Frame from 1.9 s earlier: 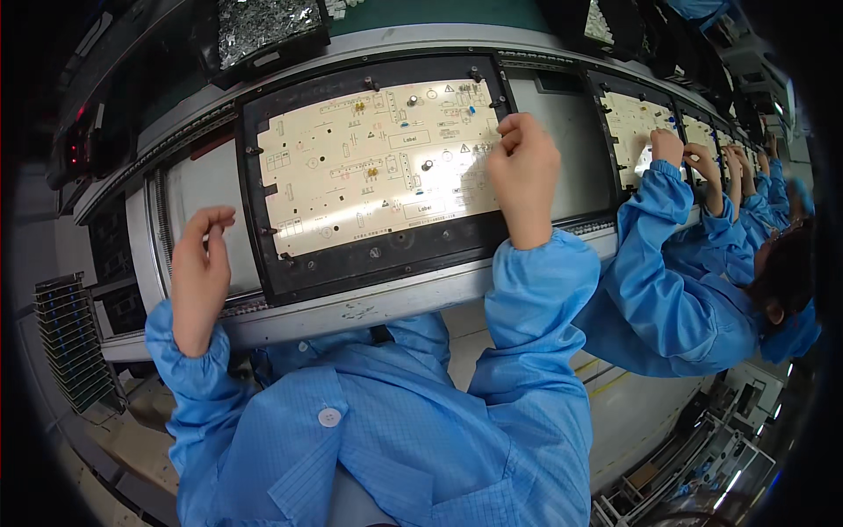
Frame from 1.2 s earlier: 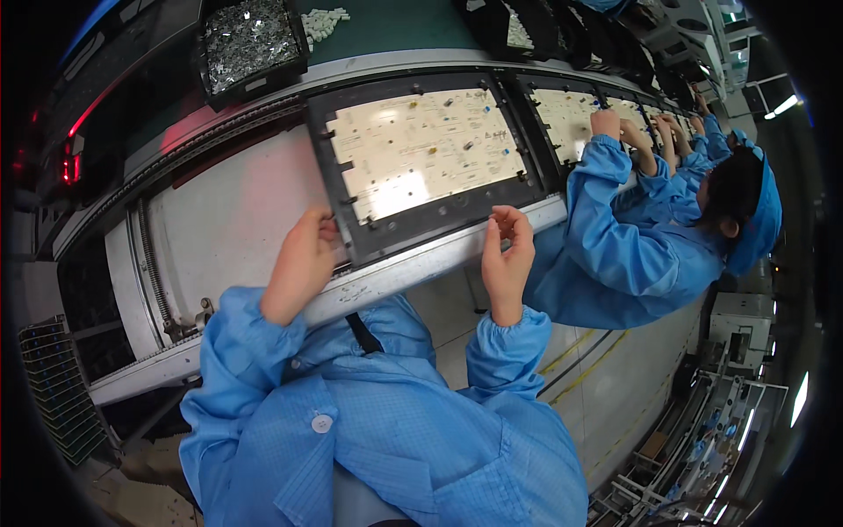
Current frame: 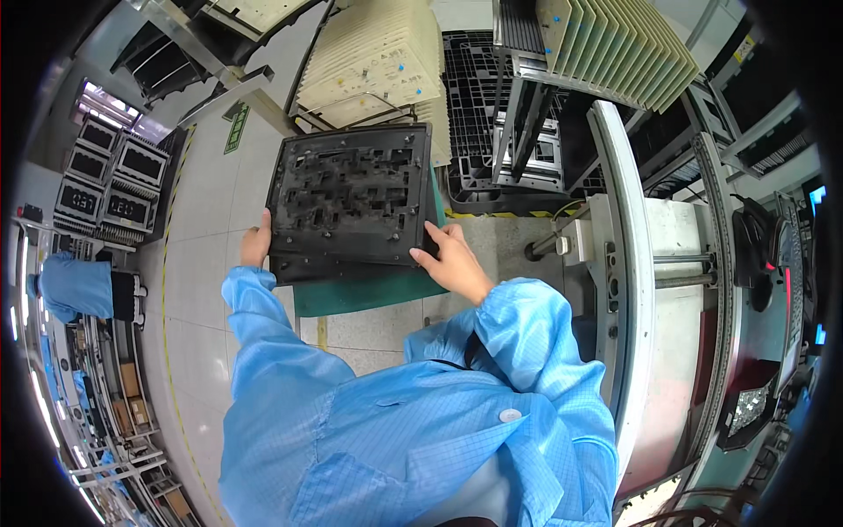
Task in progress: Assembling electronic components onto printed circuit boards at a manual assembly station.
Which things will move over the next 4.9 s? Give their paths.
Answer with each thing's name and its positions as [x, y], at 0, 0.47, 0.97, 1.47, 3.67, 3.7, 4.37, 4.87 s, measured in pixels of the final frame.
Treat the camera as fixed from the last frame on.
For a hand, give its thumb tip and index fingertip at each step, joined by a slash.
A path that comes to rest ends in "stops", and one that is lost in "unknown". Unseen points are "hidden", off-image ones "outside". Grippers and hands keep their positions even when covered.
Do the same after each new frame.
black carrier tray with cutouts: [349, 195] [356, 197] [661, 309] [681, 365] stops
cream printed circuit board: hidden hidden hidden hidden [720, 350] [717, 356] [682, 366] [682, 369]
left hand: [265, 210]/[258, 234] [232, 200]/[233, 216] [565, 162]/[555, 171] [684, 279]/[663, 272] [739, 251]/[752, 242] [738, 258]/[750, 251] [713, 291]/[718, 281] [703, 308]/[720, 306]
right hand: [417, 253]/[431, 223] [442, 262]/[444, 234] [625, 418]/[652, 407] [635, 448]/[648, 443] [694, 423]/[701, 409] [693, 427]/[700, 414] [682, 431]/[706, 428] [675, 447]/[688, 446]

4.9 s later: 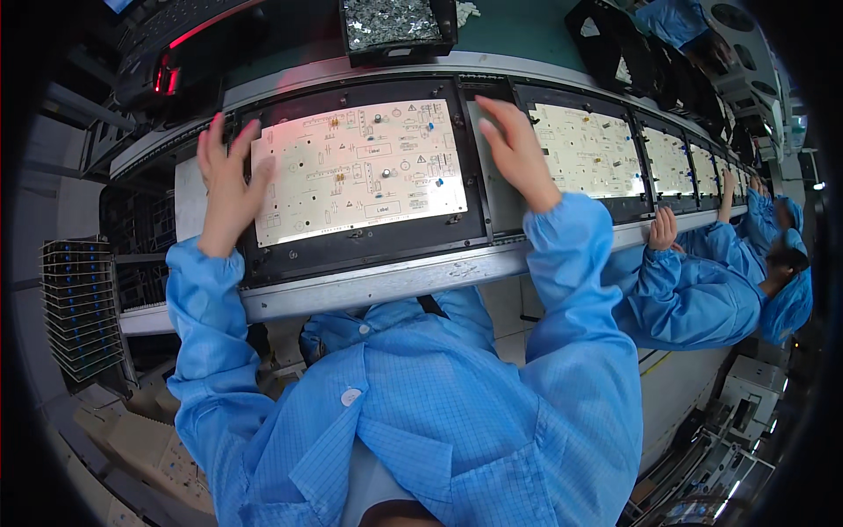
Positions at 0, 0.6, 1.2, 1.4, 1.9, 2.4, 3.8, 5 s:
left hand: [268, 161]/[260, 132] [291, 230]/[298, 197] [267, 262]/[268, 249] [262, 249]/[266, 241] [256, 226]/[260, 216] [262, 224]/[259, 210] [262, 129]/[266, 120] [224, 148]/[226, 136]
right hand: [476, 131]/[477, 103] [471, 184]/[465, 168] [463, 208]/[467, 206] [465, 200]/[470, 200] [360, 227]/[357, 214] [364, 218]/[366, 203] [391, 112]/[380, 103] [447, 97]/[453, 96]

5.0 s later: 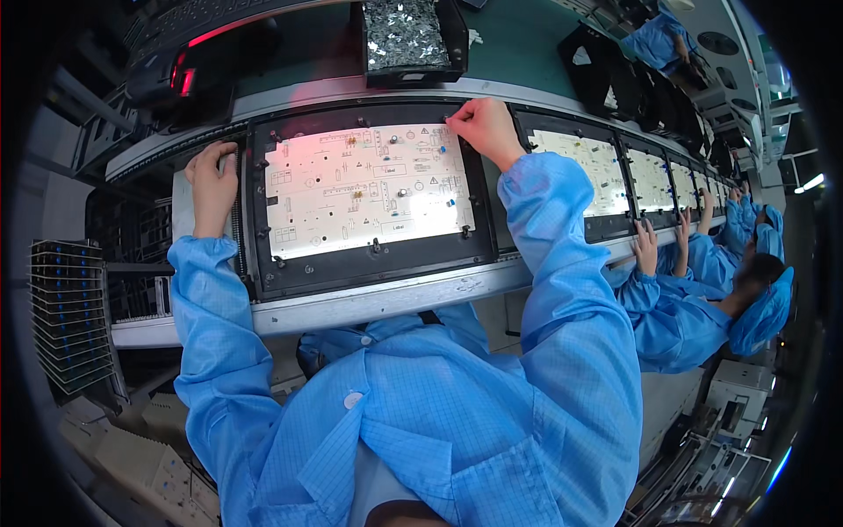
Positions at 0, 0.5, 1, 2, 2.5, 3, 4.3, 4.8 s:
bunch of small metal terminals: hidden hidden hidden [423, 43] [425, 157] [419, 164] hidden hidden
left hand: [229, 159]/[231, 147] [225, 154]/[224, 143] [233, 152]/[232, 142] [239, 162]/[245, 149] [236, 169]/[248, 147] [232, 182]/[246, 167] [522, 494]/[518, 498] [550, 473]/[559, 471]
right hand: [452, 122]/[457, 121] [456, 152]/[453, 147] [445, 106]/[441, 97] [423, 42]/[424, 38] [422, 148]/[420, 146] [451, 153]/[442, 148] [396, 344]/[358, 353] [392, 316]/[359, 328]

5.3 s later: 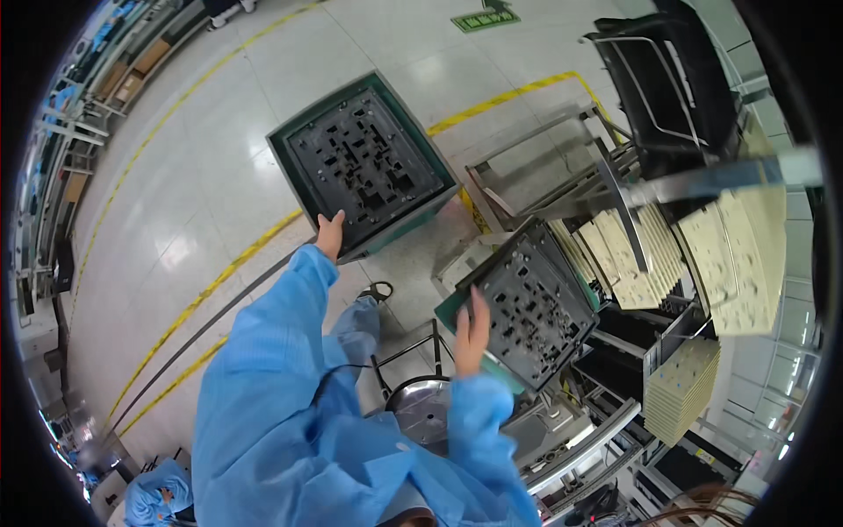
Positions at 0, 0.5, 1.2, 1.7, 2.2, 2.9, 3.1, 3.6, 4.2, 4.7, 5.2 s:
black carrier tray with cutouts: [362, 161] [360, 167] [363, 178] [366, 177] [478, 318] [541, 332] stops
left hand: [342, 209]/[323, 212] [345, 229]/[342, 241] [347, 224]/[344, 240] [322, 216]/[330, 218] [438, 406]/[441, 373] [464, 410]/[465, 404] [443, 395]/[445, 392] [541, 460]/[543, 439] [545, 462]/[541, 444] [547, 463]/[540, 443] [549, 469]/[542, 450]
right hand: [467, 314]/[478, 295] [428, 171]/[444, 172] [432, 168]/[450, 183] [440, 172]/[437, 178] [581, 329]/[571, 307] [520, 466]/[533, 452] [443, 508]/[456, 505] outside outside outside outside

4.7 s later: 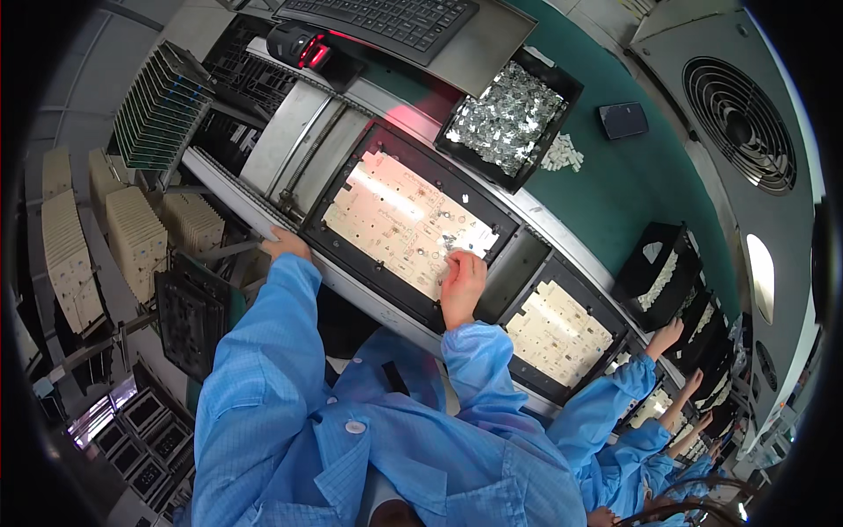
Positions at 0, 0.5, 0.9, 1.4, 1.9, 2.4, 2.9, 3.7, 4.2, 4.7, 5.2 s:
left hand: [272, 224]/[266, 241] [271, 223]/[265, 239] [277, 224]/[279, 223] [455, 188]/[467, 182] [469, 186]/[472, 184] [465, 185]/[471, 177] [458, 196]/[456, 197] [486, 215]/[479, 209] [484, 212]/[474, 212] [487, 222]/[477, 218] [467, 213]/[464, 203]
right hand: [453, 260]/[455, 259] [462, 259]/[464, 255] [503, 271]/[503, 268] [506, 259]/[513, 249] [504, 222]/[523, 219] [503, 224]/[524, 218] [497, 223]/[517, 221] [523, 276]/[531, 266] [528, 277]/[530, 269] [503, 239]/[508, 234] [511, 232]/[521, 227]

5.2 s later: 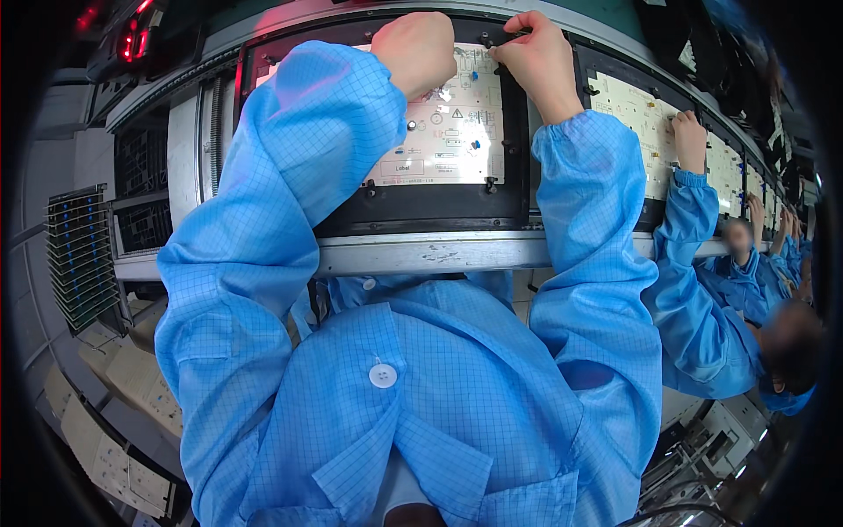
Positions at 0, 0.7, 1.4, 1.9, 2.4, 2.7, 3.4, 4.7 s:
left hand: [437, 59]/[424, 54] [443, 42]/[438, 46] [458, 41]/[450, 53] [447, 41]/[437, 35] [468, 42]/[459, 37] [482, 33]/[474, 27] [447, 52]/[438, 52] [467, 105]/[450, 111]
right hand: [508, 45]/[514, 32] [501, 62]/[513, 47] [482, 123]/[489, 119] [520, 101]/[517, 97] [513, 107]/[509, 100] [496, 107]/[511, 88] [490, 99]/[502, 74] [535, 132]/[536, 129]

